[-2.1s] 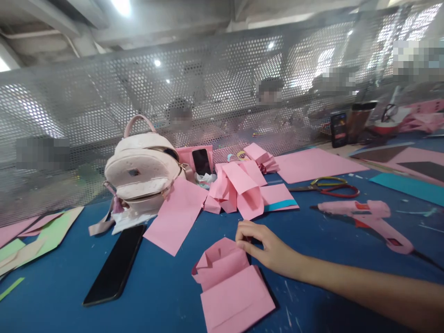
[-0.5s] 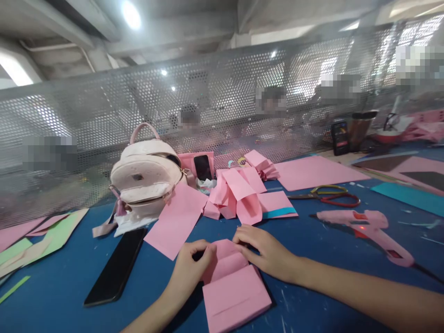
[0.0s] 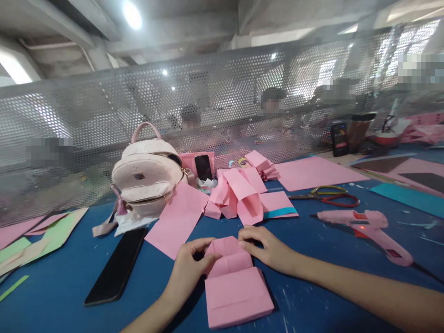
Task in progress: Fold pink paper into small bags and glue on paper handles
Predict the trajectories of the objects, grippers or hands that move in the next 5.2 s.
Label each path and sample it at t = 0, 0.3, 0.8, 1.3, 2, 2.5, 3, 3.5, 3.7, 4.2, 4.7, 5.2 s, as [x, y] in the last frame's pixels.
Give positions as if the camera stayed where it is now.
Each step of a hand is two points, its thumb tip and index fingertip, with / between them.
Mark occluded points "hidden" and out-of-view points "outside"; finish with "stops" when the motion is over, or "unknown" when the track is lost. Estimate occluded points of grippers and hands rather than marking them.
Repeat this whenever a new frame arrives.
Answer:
folded pink paper bag: [236, 282] [235, 282] [234, 283] [235, 293] [238, 296] [238, 298] stops
left hand: [221, 251]/[222, 241] [218, 251]/[223, 243] [219, 250]/[221, 248] [227, 252]/[231, 256] [227, 252]/[231, 261] [226, 252]/[228, 262] [225, 252]/[225, 260] [225, 255]/[226, 265] [226, 256]/[227, 265] [227, 256]/[228, 266] [224, 255]/[228, 267] [236, 262]/[236, 264]
right hand: [238, 241]/[253, 250] [238, 243]/[254, 250] [236, 255]/[237, 243] [232, 262]/[229, 248] [237, 248]/[240, 252] [232, 249]/[238, 254] [238, 254]/[234, 259] [235, 251]/[238, 257] [237, 261]/[236, 264] [234, 265]/[234, 265] [236, 260]/[232, 254] [235, 264]/[232, 250]

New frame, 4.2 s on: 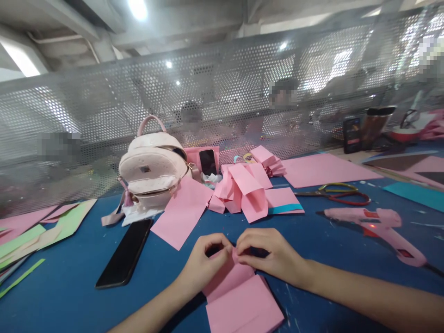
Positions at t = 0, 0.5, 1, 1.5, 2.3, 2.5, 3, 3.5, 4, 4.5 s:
folded pink paper bag: [240, 292] [241, 290] [242, 292] [237, 294] [239, 296] [238, 297] [238, 289] [238, 251] [244, 261] [260, 282]
left hand: [231, 249]/[232, 258] [228, 248]/[232, 259] [240, 255]/[240, 257] [235, 256]/[238, 263] [231, 252]/[232, 261] [229, 254]/[231, 266] [230, 245]/[231, 256] [217, 233]/[217, 228] [220, 239]/[224, 236] [228, 244]/[235, 257]
right hand: [238, 257]/[238, 257] [240, 254]/[236, 247] [239, 257]/[236, 243] [240, 262]/[236, 253] [238, 253]/[244, 260] [238, 255]/[243, 261] [238, 249]/[246, 256] [248, 220]/[249, 224] [247, 230]/[241, 229] [239, 248]/[237, 247]

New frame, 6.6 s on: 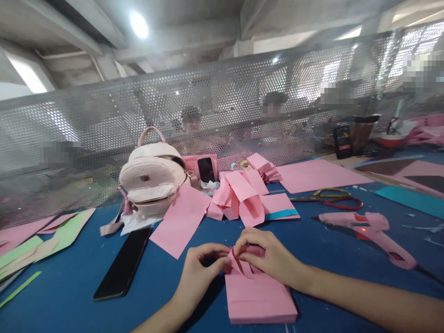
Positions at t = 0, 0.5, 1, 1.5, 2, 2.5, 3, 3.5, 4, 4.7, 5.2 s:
folded pink paper bag: [257, 287] [257, 283] [258, 283] [259, 288] [257, 288] [259, 295] [260, 295] [267, 300] [264, 295] [239, 277] [237, 291]
left hand: [229, 258]/[233, 253] [226, 255]/[225, 247] [229, 258]/[233, 243] [232, 258]/[234, 254] [232, 255]/[233, 259] [231, 256]/[233, 267] [233, 257]/[233, 259] [235, 260]/[236, 274] [226, 252]/[230, 266] [218, 249]/[219, 250] [226, 255]/[223, 267]
right hand: [239, 254]/[237, 257] [240, 251]/[236, 251] [237, 244]/[235, 243] [236, 247]/[236, 245] [237, 240]/[238, 248] [235, 251]/[235, 248] [233, 253]/[237, 254] [238, 255]/[239, 259] [237, 247]/[238, 252] [239, 238]/[241, 238] [239, 251]/[237, 246]

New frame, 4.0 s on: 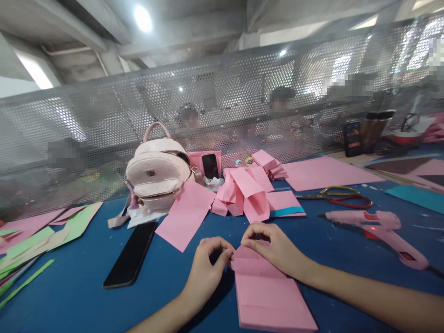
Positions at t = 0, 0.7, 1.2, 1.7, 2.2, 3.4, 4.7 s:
folded pink paper bag: [269, 290] [244, 271] [243, 285] [242, 282] [244, 284] [244, 288] [240, 288]
left hand: [232, 247]/[235, 261] [223, 244]/[224, 245] [231, 250]/[228, 261] [227, 250]/[230, 237] [229, 253]/[232, 240] [229, 259]/[248, 255] [235, 256]/[235, 261]
right hand: [243, 242]/[244, 247] [245, 234]/[247, 234] [244, 246]/[242, 241] [243, 251]/[235, 230] [243, 250]/[241, 240] [246, 247]/[244, 245] [246, 252]/[242, 253]

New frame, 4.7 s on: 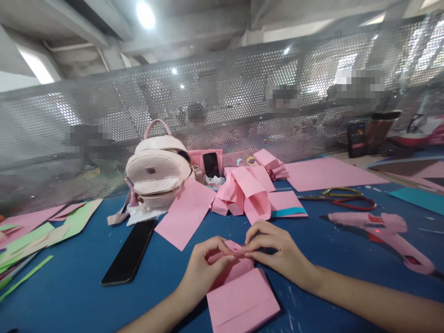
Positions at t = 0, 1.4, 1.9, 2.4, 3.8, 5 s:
folded pink paper bag: [240, 289] [245, 291] [241, 287] [239, 293] [240, 299] [241, 277]
left hand: [235, 255]/[234, 260] [240, 260]/[236, 267] [236, 255]/[243, 255] [238, 253]/[243, 256] [235, 252]/[237, 264] [221, 237]/[225, 252]
right hand: [246, 252]/[242, 253] [241, 254]/[244, 258] [242, 252]/[246, 254] [242, 257]/[240, 252] [242, 258]/[247, 262] [244, 238]/[252, 243]

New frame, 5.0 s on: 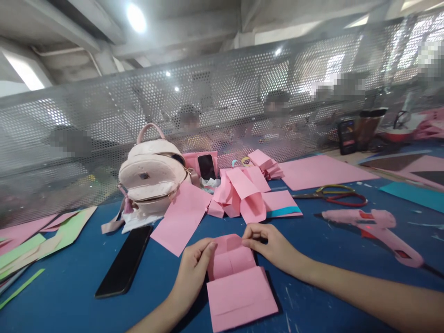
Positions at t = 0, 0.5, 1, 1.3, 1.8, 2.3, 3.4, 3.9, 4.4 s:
folded pink paper bag: [238, 282] [235, 291] [234, 284] [233, 286] [234, 285] [236, 271] stops
pink hot glue gun: [375, 226] [375, 226] [382, 229] [364, 231] [281, 235] [273, 234] [274, 232] [277, 234] [280, 232]
left hand: [216, 241]/[221, 257] [224, 255]/[225, 260] [219, 250]/[226, 247] [217, 252]/[227, 255] [216, 254]/[228, 257] [220, 252]/[233, 255] [221, 252]/[233, 255] [219, 254]/[234, 257] [217, 252]/[232, 254]
right hand: [240, 241]/[248, 246] [266, 256]/[255, 251] [407, 250]/[404, 243] [353, 240]/[350, 237] [275, 239]/[273, 250] [271, 241]/[276, 260] [271, 242]/[293, 265] [274, 244]/[289, 260] [278, 241]/[287, 248]

